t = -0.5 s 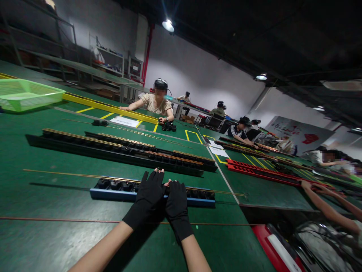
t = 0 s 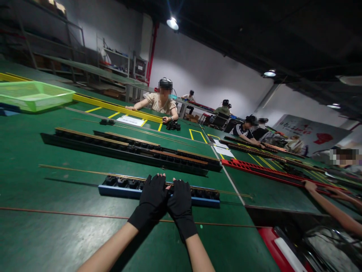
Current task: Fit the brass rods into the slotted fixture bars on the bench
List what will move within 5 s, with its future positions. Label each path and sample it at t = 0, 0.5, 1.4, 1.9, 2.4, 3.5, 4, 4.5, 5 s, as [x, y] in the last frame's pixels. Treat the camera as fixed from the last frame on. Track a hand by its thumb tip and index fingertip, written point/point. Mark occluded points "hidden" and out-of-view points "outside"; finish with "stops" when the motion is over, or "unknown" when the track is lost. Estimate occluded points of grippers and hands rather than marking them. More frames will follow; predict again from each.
left hand: [167, 186]/[165, 178] [155, 186]/[156, 181] [142, 190]/[147, 182] [132, 187]/[137, 180] [129, 187]/[134, 177] [132, 188]/[137, 179] [146, 188]/[149, 178] [149, 194]/[151, 182] [157, 198]/[162, 188]
right hand: [173, 192]/[174, 180] [161, 198]/[174, 180] [160, 198]/[174, 180] [160, 198]/[175, 180] [160, 198]/[174, 180] [160, 199]/[174, 180] [160, 198]/[174, 179] [159, 198]/[175, 180] [162, 195]/[174, 179]

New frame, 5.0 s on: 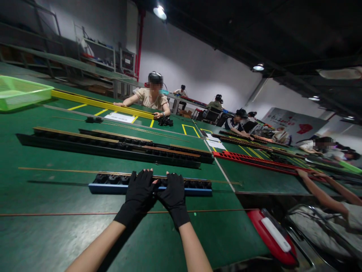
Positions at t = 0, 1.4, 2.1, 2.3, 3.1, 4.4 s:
left hand: [151, 193]/[156, 182] [173, 183]/[170, 176] [169, 184]/[169, 177] [169, 186]/[170, 178] [170, 193]/[171, 183] [169, 191]/[171, 182]
right hand: [156, 189]/[168, 173] [166, 185]/[165, 174] [173, 186]/[176, 175] [173, 187]/[177, 174] [189, 181]/[193, 173] [207, 182]/[208, 176]

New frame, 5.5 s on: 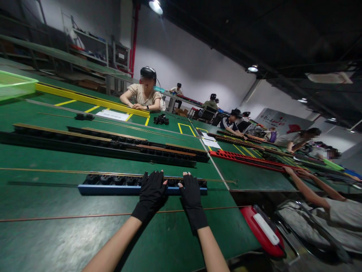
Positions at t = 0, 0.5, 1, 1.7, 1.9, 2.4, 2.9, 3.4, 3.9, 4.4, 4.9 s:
left hand: [164, 187]/[167, 180] [163, 183]/[165, 175] [162, 182]/[163, 172] [160, 178]/[160, 168] [154, 178]/[154, 171] [148, 175]/[147, 166] [143, 176]/[143, 169] [127, 177]/[130, 171] [113, 182]/[116, 173] [110, 180]/[111, 170] [109, 186]/[109, 173]
right hand: [180, 184]/[183, 174] [172, 180]/[177, 170] [171, 182]/[172, 172] [165, 185]/[166, 175] [159, 188]/[166, 174] stops

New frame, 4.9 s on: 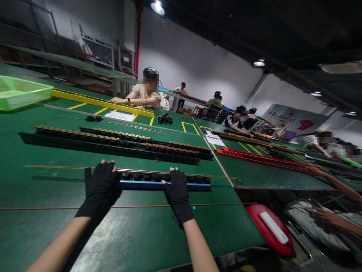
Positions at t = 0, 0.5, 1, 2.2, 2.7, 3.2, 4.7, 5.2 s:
long thin copper-colored brass rod: [148, 206] [148, 206] [149, 206] [148, 195] [145, 182] [148, 174] stops
left hand: [117, 182]/[117, 170] [129, 208]/[132, 199] [135, 215]/[143, 207] [139, 201]/[140, 196] [124, 192]/[120, 181] [128, 184]/[127, 171] [129, 182]/[130, 170] [127, 184]/[130, 172]
right hand: [164, 182]/[171, 171] [169, 192]/[171, 177] [171, 206]/[167, 205] [174, 201]/[177, 192] [186, 184]/[182, 183] [187, 179]/[184, 177] [187, 178]/[184, 176] [186, 181]/[185, 176]

